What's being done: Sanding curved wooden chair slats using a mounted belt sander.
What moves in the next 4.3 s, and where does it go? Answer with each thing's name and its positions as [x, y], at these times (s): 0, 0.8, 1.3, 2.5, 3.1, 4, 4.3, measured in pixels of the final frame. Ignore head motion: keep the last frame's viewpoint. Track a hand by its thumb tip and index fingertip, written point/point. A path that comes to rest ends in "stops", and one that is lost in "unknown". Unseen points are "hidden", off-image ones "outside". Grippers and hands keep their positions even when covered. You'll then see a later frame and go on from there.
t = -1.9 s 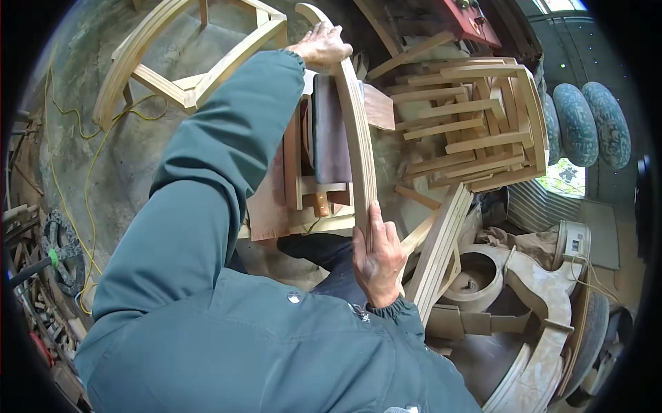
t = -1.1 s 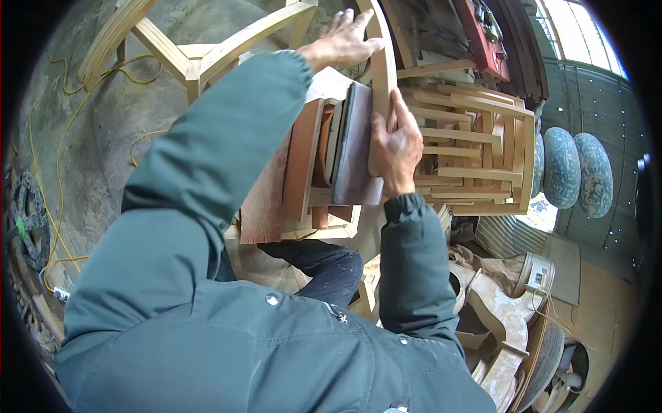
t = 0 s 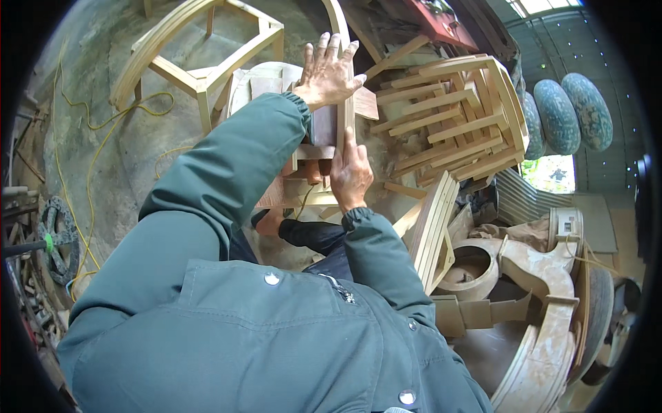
curved wooden chair slat: [344, 67] [336, 88] [341, 54] [338, 80] [338, 73] [340, 138] [341, 92]
left hand: [359, 77]/[352, 41] [343, 65]/[341, 27] [355, 8]/outside [350, 44]/[346, 37] [349, 38]/[342, 7] [344, 86]/[331, 58] [333, 56]/[323, 43]
right hand: [339, 151]/[351, 129] [321, 191]/[335, 169] [330, 131]/[347, 109] [326, 161]/[342, 138] [328, 158]/[345, 134] [338, 221]/[355, 193] [348, 150]/[358, 119]

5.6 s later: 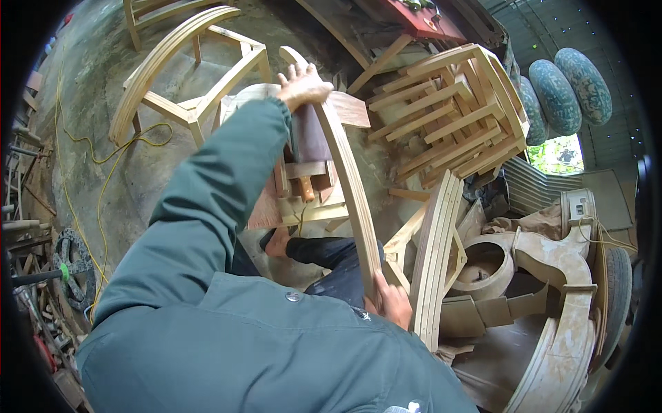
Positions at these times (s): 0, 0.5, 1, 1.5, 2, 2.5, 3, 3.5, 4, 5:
curved wooden chair slat: [352, 184] [348, 165] [328, 106] [368, 193] [393, 248] [382, 295] [341, 260] [370, 258] [412, 280] [429, 273]
left hand: [327, 87]/[307, 64] [332, 90]/[312, 66] [317, 62]/[301, 45] [346, 103]/[324, 75] [377, 146]/[348, 107] [370, 176]/[364, 168] [287, 146]/[292, 154] [319, 167]/[320, 170] [364, 182]/[358, 180] [374, 176]/[373, 180]
right hand: [366, 300]/[377, 271] [362, 291]/[381, 257] [341, 177]/[350, 136] [374, 346]/[397, 318] [391, 404]/[423, 374] outside/[426, 400] [460, 351]/[468, 349] [488, 383]/[492, 370] [517, 401]/[519, 390] [571, 396]/[567, 388]

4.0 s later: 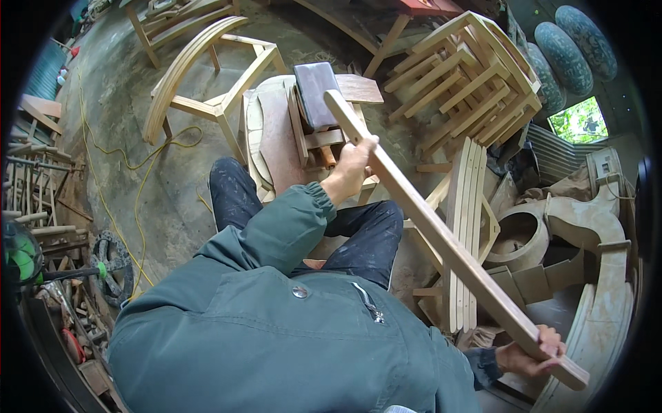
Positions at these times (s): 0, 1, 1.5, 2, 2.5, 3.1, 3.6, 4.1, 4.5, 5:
curved wooden chair slat: [426, 219] [434, 197] [431, 171] [393, 162] [368, 130] [363, 167] [360, 199] [366, 189] [350, 145] [330, 102]
left hand: [371, 138]/[367, 139] [376, 126]/[378, 133] [367, 103]/[373, 111] [344, 87]/[346, 89] [325, 59]/[327, 47] [343, 93]/[331, 69] [349, 131]/[334, 103] [353, 126]/[341, 96] [338, 85]/[327, 62] [324, 52]/[316, 30]

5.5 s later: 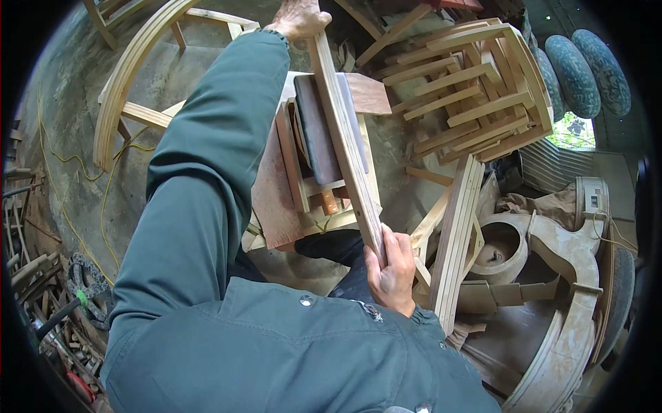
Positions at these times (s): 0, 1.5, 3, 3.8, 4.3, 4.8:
curved wooden chair slat: [336, 108] [320, 51] [393, 286] [395, 268] [457, 328] [489, 317]
left hand: [326, 17]/outside outside [337, 182]/[377, 197] [420, 236]/[413, 224] [465, 328]/[494, 335] [430, 253]/[451, 243]
right hand: [372, 251]/[385, 226] [327, 112]/[343, 90] [420, 343]/[417, 314] [456, 309]/[460, 291] [512, 384]/[536, 342] [554, 391]/[563, 373]

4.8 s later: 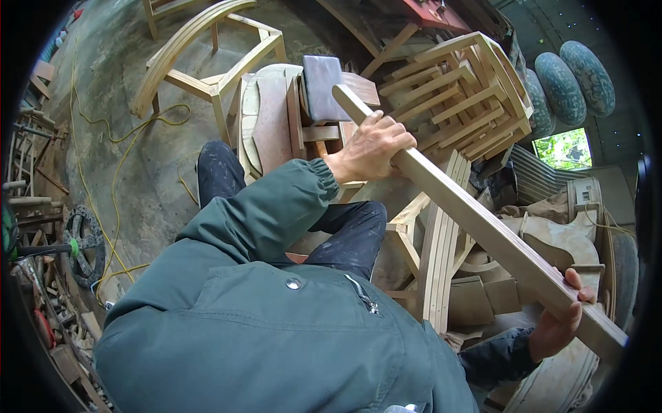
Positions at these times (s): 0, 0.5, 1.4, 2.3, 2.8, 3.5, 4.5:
curved wooden chair slat: [465, 212] [459, 166] [468, 123] [409, 36] [418, 25] [383, 28] [426, 203]
left hand: [402, 170]/[416, 150] [392, 145]/[398, 121] [410, 122]/[401, 98] [400, 55]/[386, 40] [398, 61]/[385, 47] [385, 45]/[371, 38] [375, 144]/[383, 114]
right hand: [577, 312]/[580, 294] [601, 260]/[603, 245] unknown

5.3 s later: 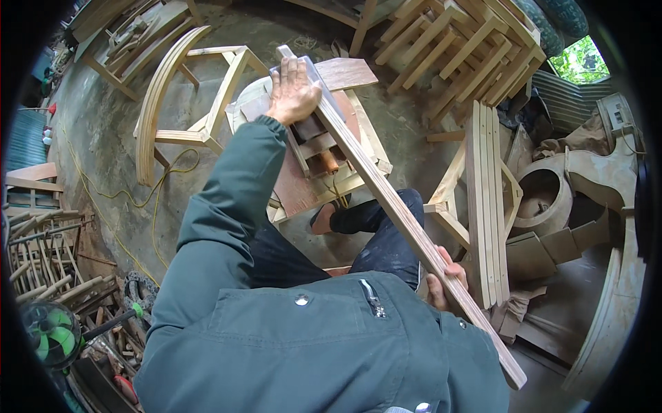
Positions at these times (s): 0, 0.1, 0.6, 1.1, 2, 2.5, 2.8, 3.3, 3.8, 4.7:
curved wooden chair slat: [385, 196] [382, 186] [393, 216] [369, 178] [346, 154] [372, 199] [366, 190] [325, 128] [302, 90] [281, 41]
left hand: [318, 85]/[299, 61] [312, 74]/[296, 52] [323, 90]/[298, 65] [315, 73]/[295, 50] [310, 72]/[292, 46] [348, 126]/[323, 94] [347, 124]/[321, 92] [308, 67]/[288, 43] [277, 31]/[260, 8] outside
right hand: [428, 277]/[443, 270] [421, 264]/[436, 256] [468, 353]/[487, 333] [441, 304]/[454, 289] [468, 284]/[439, 252] [456, 350]/[463, 329] [449, 336]/[458, 315] [407, 259]/[414, 238] [365, 186]/[368, 164] [296, 83]/[305, 65]

